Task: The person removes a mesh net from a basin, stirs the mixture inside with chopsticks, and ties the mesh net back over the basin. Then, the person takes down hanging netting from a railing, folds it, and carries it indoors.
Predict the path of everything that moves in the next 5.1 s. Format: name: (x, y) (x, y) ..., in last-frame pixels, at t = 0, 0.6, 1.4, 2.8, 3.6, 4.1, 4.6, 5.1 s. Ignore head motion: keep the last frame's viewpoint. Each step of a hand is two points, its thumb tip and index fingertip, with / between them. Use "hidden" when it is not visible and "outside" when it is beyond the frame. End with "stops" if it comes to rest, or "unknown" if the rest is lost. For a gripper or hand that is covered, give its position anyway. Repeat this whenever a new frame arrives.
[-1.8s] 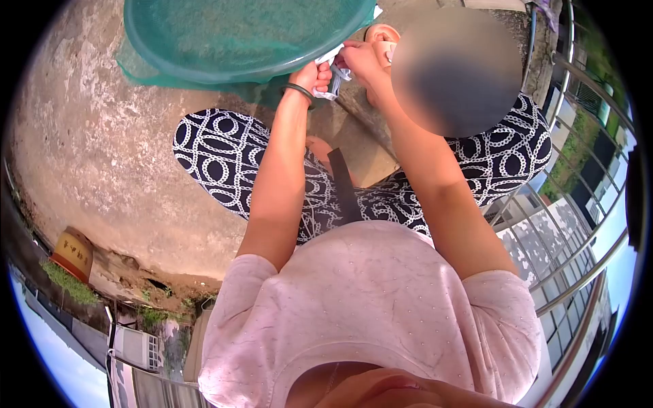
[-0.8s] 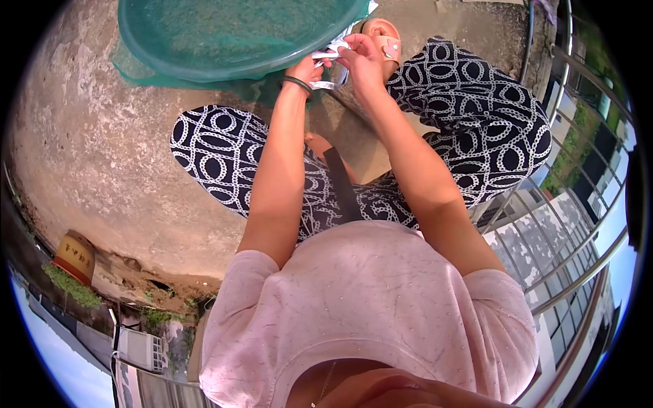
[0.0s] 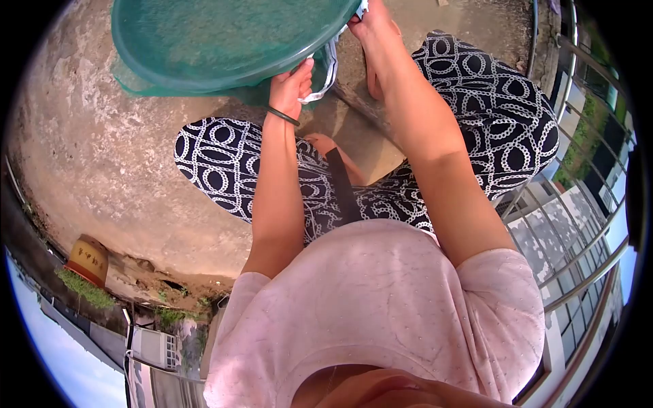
green mesh net with white ties: (235, 39) (234, 20) (235, 33) (227, 51) (232, 47) outside outside (230, 7)
left hand: (312, 60)/(312, 63) (296, 61)/(301, 61) (337, 71)/(332, 68) (313, 57)/(312, 50) (311, 60)/(321, 58) (311, 56)/(326, 50) (311, 57)/(312, 51) (312, 55)/(314, 54)
right hand: outside (373, 1)/(354, 14) (317, 45)/(313, 49) (328, 54)/(330, 52) (322, 55)/(327, 64) (328, 51)/(330, 54) stops

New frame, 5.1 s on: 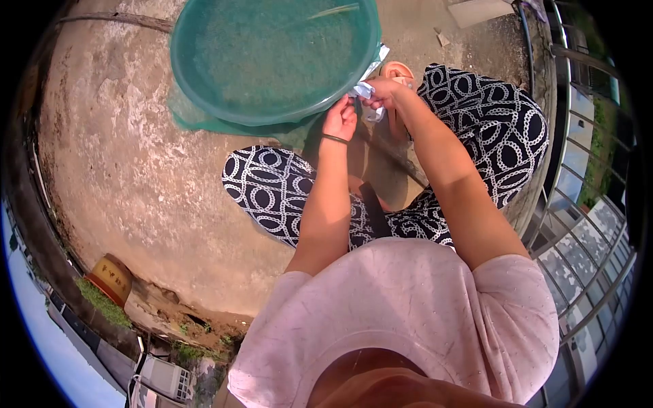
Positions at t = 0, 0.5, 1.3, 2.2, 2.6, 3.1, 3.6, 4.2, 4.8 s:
green mesh net with white ties: (276, 56) (276, 62) (270, 52) outside outside outside outside outside hidden
sheer netting with purple trim: (533, 8) hidden hidden outside outside hidden hidden hidden hidden
left hand: (343, 95)/(344, 95) (346, 94)/(349, 94) (335, 101)/(342, 102) (399, 74)/(393, 73) (406, 68)/(402, 66) (434, 94)/(434, 97) unknown
right hand: (354, 88)/(353, 93) (354, 86)/(358, 90) (395, 47)/(404, 44) outside outside unknown

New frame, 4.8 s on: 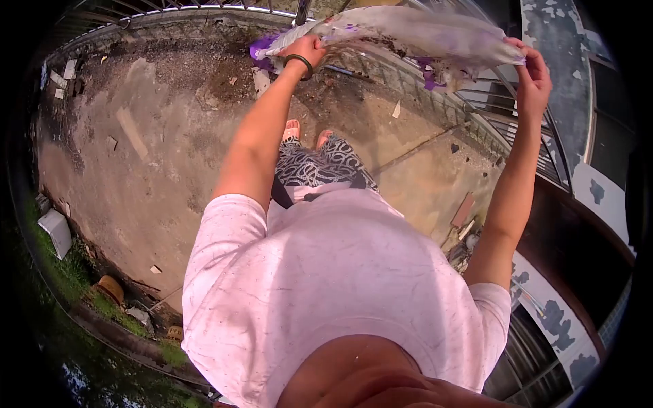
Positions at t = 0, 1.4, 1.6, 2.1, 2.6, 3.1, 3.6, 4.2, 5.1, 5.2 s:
sheer netting with purple trim: (398, 39) (377, 53) (401, 54) (452, 72) (418, 60) (423, 57) (424, 50) (438, 53) (479, 90) (468, 93)
left hand: (325, 52)/(315, 51) (415, 73)/(415, 62) (395, 94)/(395, 81) (448, 63)/(439, 47) (451, 67)/(445, 41) (474, 98)/(463, 64) (441, 84)/(456, 53) (385, 63)/(379, 52) (258, 115)/(247, 111) (267, 106)/(256, 102)
right hand: (512, 55)/(511, 46) (437, 48)/(436, 36) (456, 51)/(450, 40) (463, 63)/(457, 57) (474, 52)/(465, 41) (484, 48)/(471, 36) (487, 52)/(473, 36) (516, 46)/(503, 30) (543, 99)/(538, 92) (505, 105)/(509, 102)

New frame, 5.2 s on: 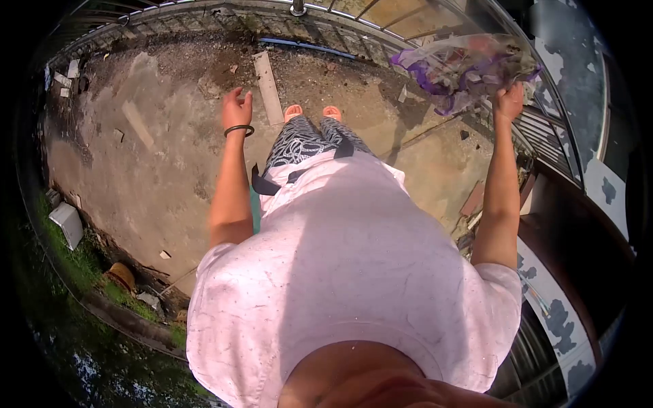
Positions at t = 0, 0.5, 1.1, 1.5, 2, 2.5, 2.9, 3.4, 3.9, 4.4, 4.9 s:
sheer netting with purple trim: (464, 71) (434, 87) (380, 39) (203, 46) (92, 105) (68, 114) (50, 95) (42, 92) (57, 82) (50, 101) (51, 105)
left hand: (249, 93)/(240, 89) (270, 87)/(262, 81) (259, 87)/(253, 85) (221, 64)/(175, 56) (145, 134)/(143, 133) (64, 156)/(67, 157) (58, 137)/(63, 140) (60, 84)/(72, 67) (55, 80)/(58, 75) (48, 115)/(60, 108) (51, 100)/(57, 99)
right hand: (507, 84)/(511, 81) (496, 90)/(496, 84) (446, 2)/outside outside unknown

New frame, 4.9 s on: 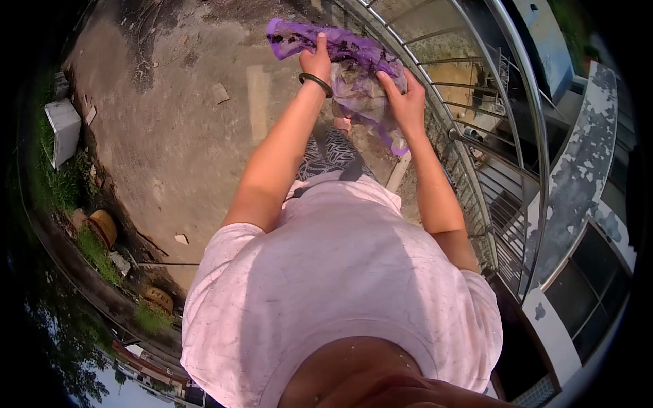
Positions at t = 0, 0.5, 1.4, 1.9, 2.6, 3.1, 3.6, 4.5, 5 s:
sheer netting with purple trim: (352, 69) (356, 59) (342, 72) (368, 55) (391, 61) (414, 50) (440, 84) (461, 88) (338, 76)
left hand: (325, 37)/(326, 48) (371, 75)/(360, 83) (399, 65)/(376, 54) (313, 93)/(301, 88) (355, 88)/(342, 57) (370, 55)/(340, 10) (391, 21)/outside outside outside
right hand: (379, 76)/(385, 71) (382, 65)/(378, 62) (420, 72)/(397, 58) (435, 71)/(418, 64) (451, 64)/(425, 51) (487, 57)/(498, 40) (550, 79)/(528, 49) (568, 130)/(564, 116) (394, 150)/(384, 133)

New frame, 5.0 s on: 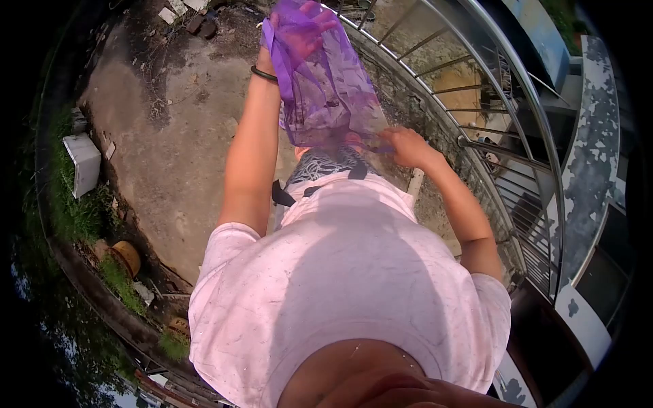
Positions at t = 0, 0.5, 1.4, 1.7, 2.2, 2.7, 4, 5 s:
sheer netting with purple trim: (321, 87) (323, 77) (337, 67) (329, 74) (314, 76) hidden (396, 83) (408, 56)
left hand: (274, 12)/(316, 7) (310, 51)/(304, 45) (316, 68)/(335, 58) (314, 65)/(326, 54) (301, 41)/(324, 50) unknown
right hand: (387, 148)/(375, 133) (342, 78)/(337, 77) (334, 85)/(332, 63) (349, 62)/(353, 42) (328, 82)/(324, 59) unknown

